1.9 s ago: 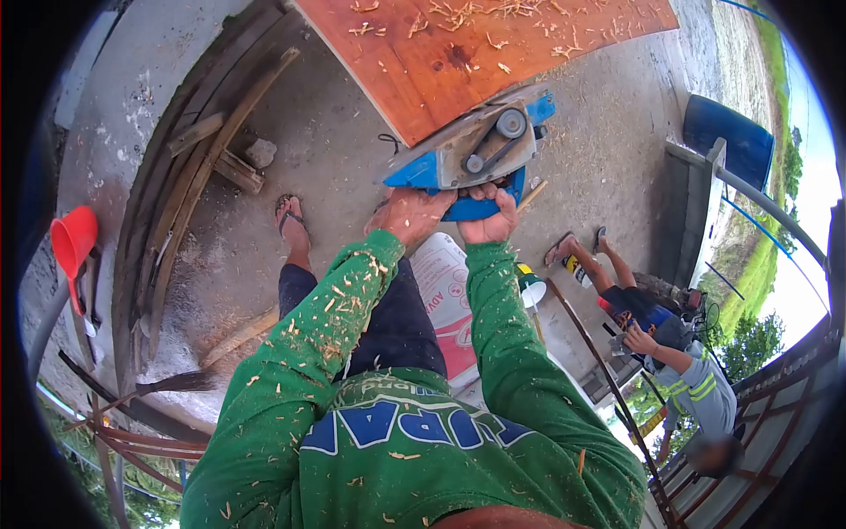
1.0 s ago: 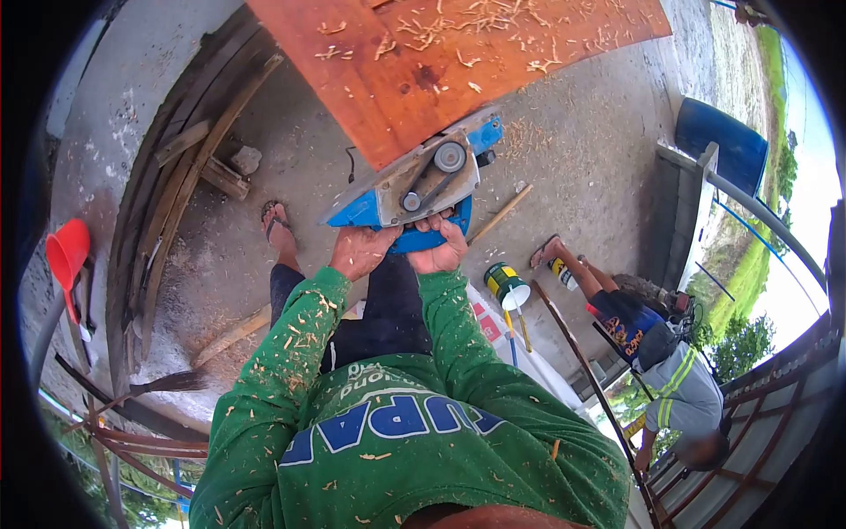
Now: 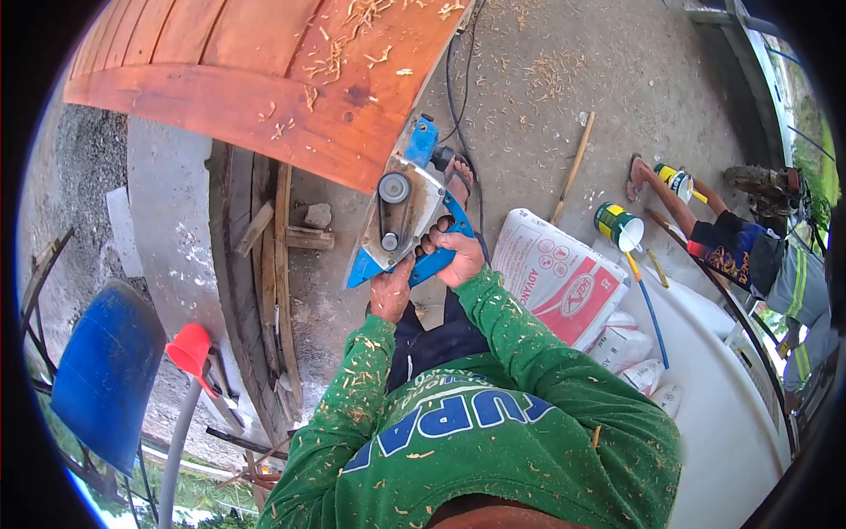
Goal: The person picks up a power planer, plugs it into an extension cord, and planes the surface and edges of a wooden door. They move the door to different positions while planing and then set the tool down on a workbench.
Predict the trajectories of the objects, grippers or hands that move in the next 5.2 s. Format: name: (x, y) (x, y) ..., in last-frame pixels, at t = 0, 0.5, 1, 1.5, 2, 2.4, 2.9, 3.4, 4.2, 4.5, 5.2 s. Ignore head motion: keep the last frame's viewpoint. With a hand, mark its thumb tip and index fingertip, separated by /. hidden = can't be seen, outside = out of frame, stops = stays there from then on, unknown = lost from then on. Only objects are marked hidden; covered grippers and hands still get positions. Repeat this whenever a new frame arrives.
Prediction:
blue electric power planer: (402, 222) (442, 133) (516, 31) (397, 240) (421, 187) (459, 98) (498, 24) outside outside (568, 8) (415, 197)
left hand: (404, 271)/(411, 259) (440, 193)/(448, 180) (505, 95)/(513, 83) (402, 290)/(407, 278) (425, 242)/(427, 229) (457, 164)/(458, 151) (496, 81)/(497, 73) (542, 1)/outside outside (570, 62)/(570, 51) (424, 254)/(423, 245)
right hand: (444, 241)/(443, 230) (492, 147)/(491, 137) (555, 67)/(549, 60) (436, 266)/(435, 250) (461, 209)/(460, 196) (509, 110)/(507, 101) (549, 29)/(548, 26) outside outside (613, 34)/(605, 30) (442, 246)/(443, 218)

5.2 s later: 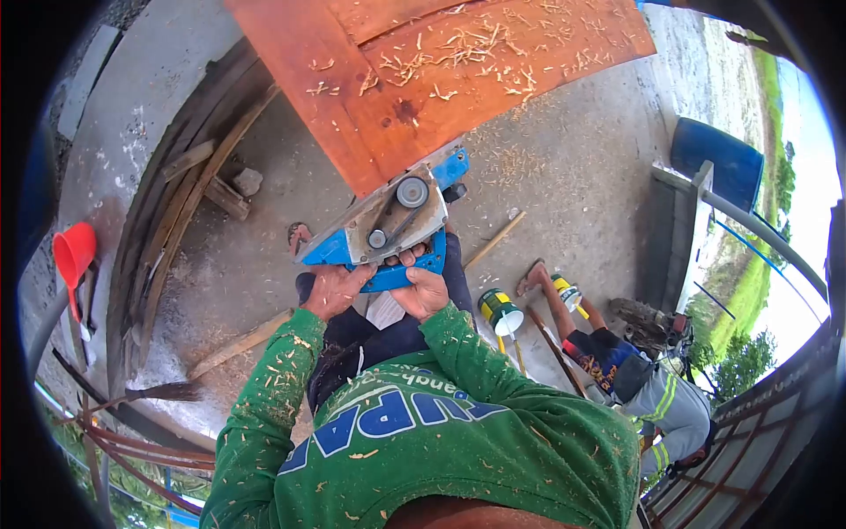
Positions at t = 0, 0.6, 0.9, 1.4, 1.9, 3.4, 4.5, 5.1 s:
blue electric power planer: (395, 222) (485, 164) (532, 126) (597, 90) (648, 66) (558, 111) (648, 82) (432, 222)
left hand: (371, 273)/(373, 265) (454, 204)/(464, 196) (506, 168)/(506, 163) (586, 119)/(576, 116) (633, 91)/(626, 90) (526, 150)/(529, 145) (622, 101)/(608, 99) (417, 273)/(410, 267)
right hand: (410, 275)/(420, 253) (516, 192)/(522, 177) (569, 158)/(570, 145) (618, 124)/(617, 115) (653, 99)/(653, 90) (611, 134)/(608, 122) (661, 118)/(659, 109) (467, 279)/(460, 245)

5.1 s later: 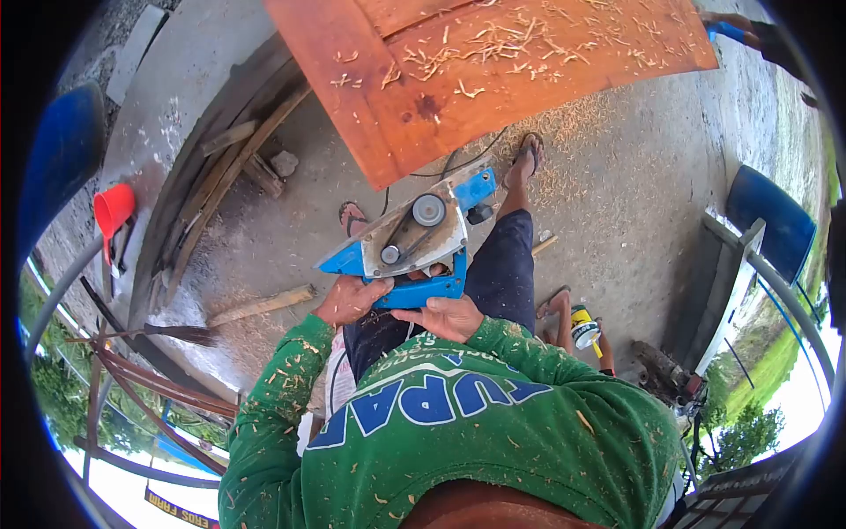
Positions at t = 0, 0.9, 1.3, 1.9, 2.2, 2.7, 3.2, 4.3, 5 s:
blue electric power planer: (410, 239) (451, 209) (399, 247) (401, 242) (404, 246) (382, 240) (398, 237) (388, 228) (486, 164)
left hand: (387, 286)/(387, 278) (407, 253)/(414, 244) (372, 291)/(376, 273) (355, 285)/(364, 273) (358, 282)/(367, 274) (344, 288)/(349, 273) (359, 276)/(363, 256) (362, 273)/(367, 264) (462, 205)/(453, 201)
right hand: (429, 305)/(429, 269) (447, 258)/(435, 231) (404, 298)/(392, 267) (393, 293)/(387, 264) (401, 293)/(393, 267) (375, 290)/(367, 263) (389, 282)/(383, 255) (399, 282)/(412, 257) (513, 221)/(519, 197)

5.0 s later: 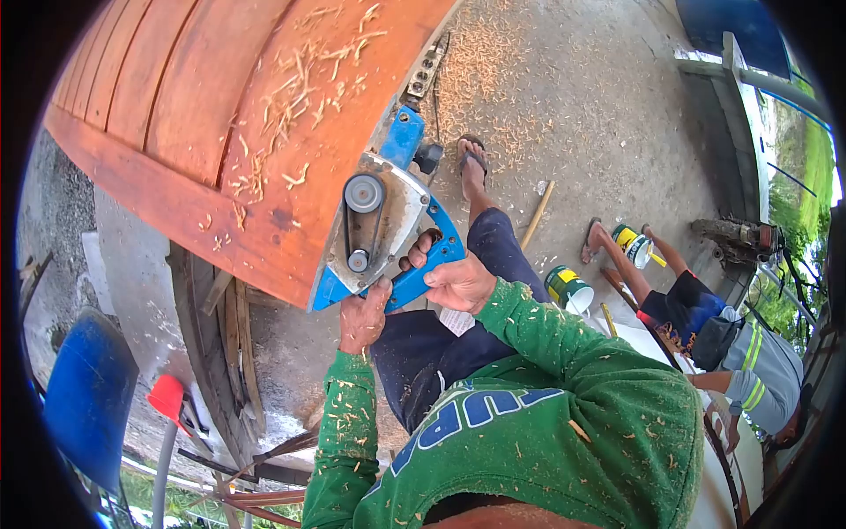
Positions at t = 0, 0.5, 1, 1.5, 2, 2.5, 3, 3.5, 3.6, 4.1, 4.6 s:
blue electric power planer: (378, 231) (427, 104) (472, 19) outside outside outside outside outside outside outside outside
left hand: (386, 282)/(382, 277) (437, 157)/(425, 160) (474, 83)/(462, 82) outside/(516, 5) outside outside outside/(581, 4) (489, 57)/(470, 68) (503, 38)/(484, 45) outside outside
right hand: (431, 280)/(425, 247) (489, 147)/(479, 122) (543, 46)/(533, 29) outside outside outside outside (563, 16)/(552, 15) (568, 2)/(558, 1) outside outside

